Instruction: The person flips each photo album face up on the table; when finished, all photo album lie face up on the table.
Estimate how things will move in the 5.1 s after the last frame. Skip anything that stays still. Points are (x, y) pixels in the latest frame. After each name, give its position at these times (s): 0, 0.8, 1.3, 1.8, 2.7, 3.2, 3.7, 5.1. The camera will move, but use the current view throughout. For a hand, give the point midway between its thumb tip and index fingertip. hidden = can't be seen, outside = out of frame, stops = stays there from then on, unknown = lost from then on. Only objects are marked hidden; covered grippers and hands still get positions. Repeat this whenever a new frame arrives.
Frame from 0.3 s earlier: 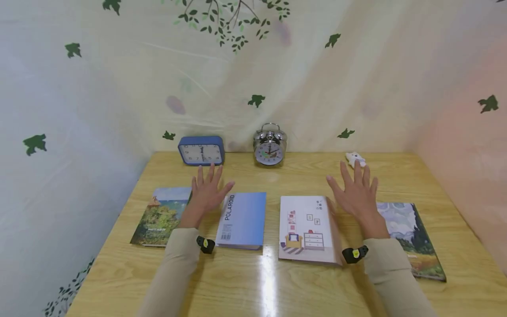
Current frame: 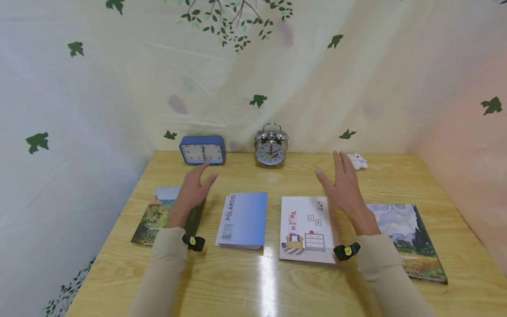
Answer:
green album with coastal painting cover: (166, 217) (166, 217) (166, 217) (166, 217) (171, 216) (172, 214) (174, 211) (163, 207)
left hand: (213, 168) (149, 184) (145, 201) (151, 206) (159, 206) (162, 207) (173, 201) (155, 190)
right hand: (326, 162) (239, 172) (202, 193) (188, 210) (188, 212) (187, 208) (191, 202) (172, 192)

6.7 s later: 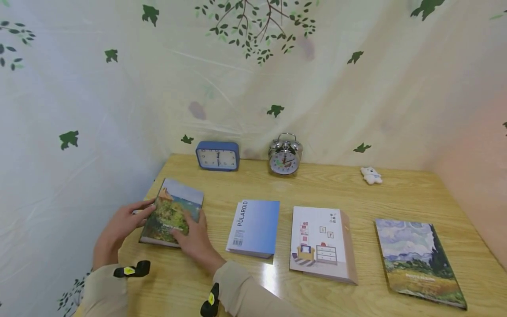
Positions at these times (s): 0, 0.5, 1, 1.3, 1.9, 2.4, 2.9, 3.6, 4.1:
blue Polaroid album: (254, 227) (254, 227) (254, 227) (254, 227) (254, 227) (254, 227) (255, 228) (257, 226) (264, 220)
left hand: (156, 203) (159, 206) (154, 207) (152, 204) (167, 193) (219, 201) (241, 217) (243, 220) (253, 216)
right hand: (180, 218) (183, 222) (184, 223) (188, 216) (226, 193) (263, 194) (275, 218) (276, 215) (277, 204)

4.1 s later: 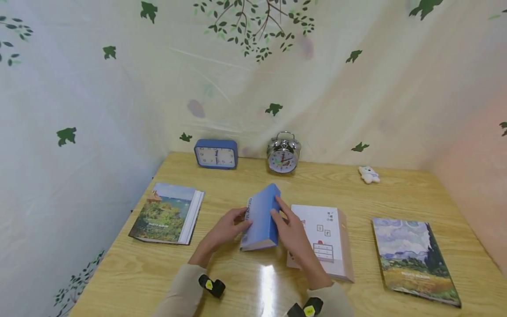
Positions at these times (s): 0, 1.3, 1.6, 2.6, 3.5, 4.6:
blue Polaroid album: (261, 218) (235, 211) (228, 214) (229, 225) stops
left hand: (251, 214) (233, 194) (224, 196) (218, 211) (228, 200) (295, 237)
right hand: (275, 202) (246, 202) (240, 211) (239, 220) (272, 212) (338, 234)

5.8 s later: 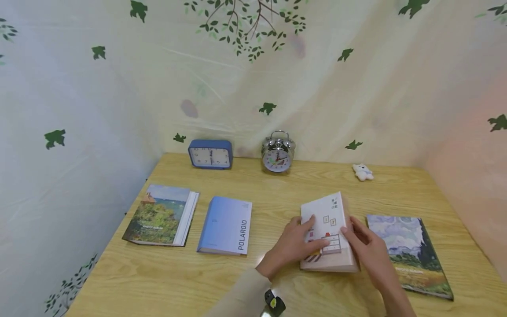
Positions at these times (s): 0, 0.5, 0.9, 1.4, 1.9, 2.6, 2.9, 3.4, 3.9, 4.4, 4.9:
white and pink album with room illustration: (328, 233) (329, 230) (318, 226) (300, 224) (289, 227) (303, 232) stops
left hand: (321, 227) (322, 220) (311, 208) (300, 206) (285, 209) (286, 220) (280, 216) (316, 218) (362, 253) (378, 261) (385, 264)
right hand: (348, 219) (347, 213) (330, 210) (312, 215) (303, 226) (310, 229) (311, 229) (370, 228) (418, 240) (426, 248) unknown

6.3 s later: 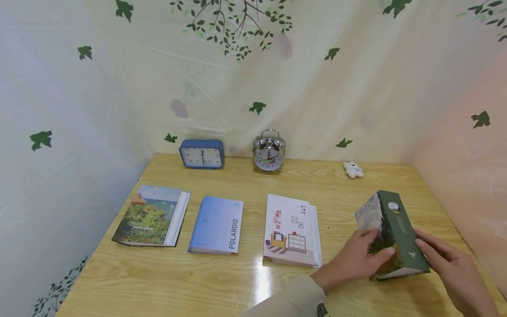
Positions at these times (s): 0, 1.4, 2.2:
green album with wheat field and cypress cover: (391, 236) (358, 237) (371, 243)
left hand: (386, 238) (352, 225) (355, 236)
right hand: (414, 235) (372, 236) (379, 238)

